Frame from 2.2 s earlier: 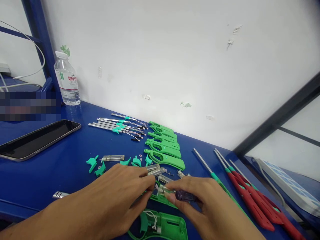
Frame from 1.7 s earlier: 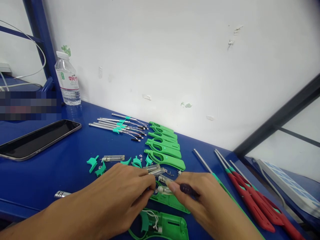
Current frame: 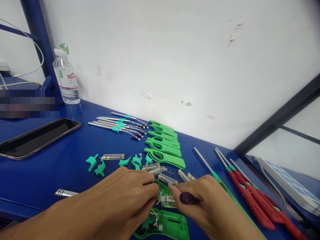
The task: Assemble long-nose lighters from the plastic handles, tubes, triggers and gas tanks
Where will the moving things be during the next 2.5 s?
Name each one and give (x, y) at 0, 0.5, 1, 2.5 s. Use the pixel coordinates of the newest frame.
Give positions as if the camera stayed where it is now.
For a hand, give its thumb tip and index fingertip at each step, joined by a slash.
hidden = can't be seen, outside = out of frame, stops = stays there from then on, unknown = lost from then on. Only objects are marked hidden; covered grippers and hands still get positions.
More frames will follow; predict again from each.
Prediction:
purple-handled screwdriver: (188, 198) (186, 200) (186, 191) (186, 192)
clear gas tank: (169, 199) (169, 201) (168, 190) (168, 191)
left hand: (146, 200)/(150, 213) (145, 201)/(151, 212) (150, 187)/(149, 200) (151, 184)/(151, 196)
right hand: (170, 196)/(196, 209) (170, 201)/(195, 209) (162, 192)/(167, 204) (174, 191)/(163, 196)

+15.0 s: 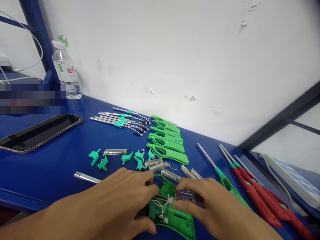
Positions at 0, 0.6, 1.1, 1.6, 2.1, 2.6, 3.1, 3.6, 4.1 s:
open green lighter body with metal tube: (169, 217) (169, 211) (168, 211) (168, 210) (167, 209) stops
left hand: (153, 230)/(151, 211) (149, 222)/(154, 202) (147, 216)/(149, 204) (147, 218)/(156, 197) (144, 214)/(152, 201) (145, 214)/(148, 203) (144, 215)/(151, 201) (145, 215)/(147, 207) (154, 212)/(152, 203)
right hand: (171, 207)/(172, 203) (169, 203)/(171, 200) (170, 200)/(170, 197) (170, 201)/(171, 197) (172, 199)/(173, 194) (172, 197)/(174, 195) (172, 196)/(173, 194) (172, 198)/(174, 196) (173, 195)/(175, 194)

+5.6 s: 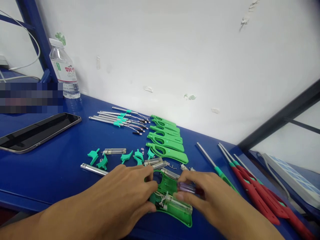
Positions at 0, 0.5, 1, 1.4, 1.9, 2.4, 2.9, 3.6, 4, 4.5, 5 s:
purple-handled screwdriver: (187, 187) (203, 172) hidden hidden hidden hidden hidden hidden hidden hidden hidden
left hand: (152, 205)/(154, 199) (152, 203)/(150, 204) (154, 203)/(156, 202) (153, 204)/(157, 200) (153, 203)/(156, 202) (154, 202)/(155, 202) (154, 206)/(156, 201) (154, 206)/(153, 203) (154, 205)/(155, 201) stops
right hand: (175, 192)/(176, 191) (206, 175)/(199, 166) (181, 180)/(175, 172) (175, 185)/(170, 182) (176, 179)/(172, 175) (175, 177)/(173, 179) (176, 179)/(172, 176) (176, 181)/(171, 178) (174, 181)/(172, 185) (175, 176)/(172, 183) (175, 175)/(171, 179)

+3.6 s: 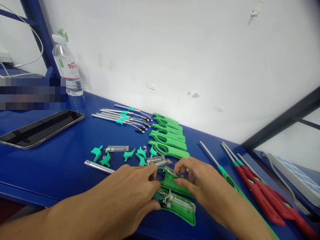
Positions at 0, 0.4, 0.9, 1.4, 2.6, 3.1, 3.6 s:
green handle cover half: (175, 184) (176, 186) (176, 183) (176, 182) (176, 166) (176, 166) (177, 174)
left hand: (157, 203)/(156, 201) (157, 203)/(158, 198) (157, 202)/(157, 198) (158, 202)/(157, 197) (159, 202)/(158, 192) (169, 185)/(162, 175) (161, 175)/(168, 158)
right hand: (178, 179)/(174, 176) (177, 179)/(174, 183) (178, 174)/(175, 181) (178, 173)/(174, 177) (183, 161)/(178, 163) (181, 161)/(176, 163) (181, 168)/(179, 175)

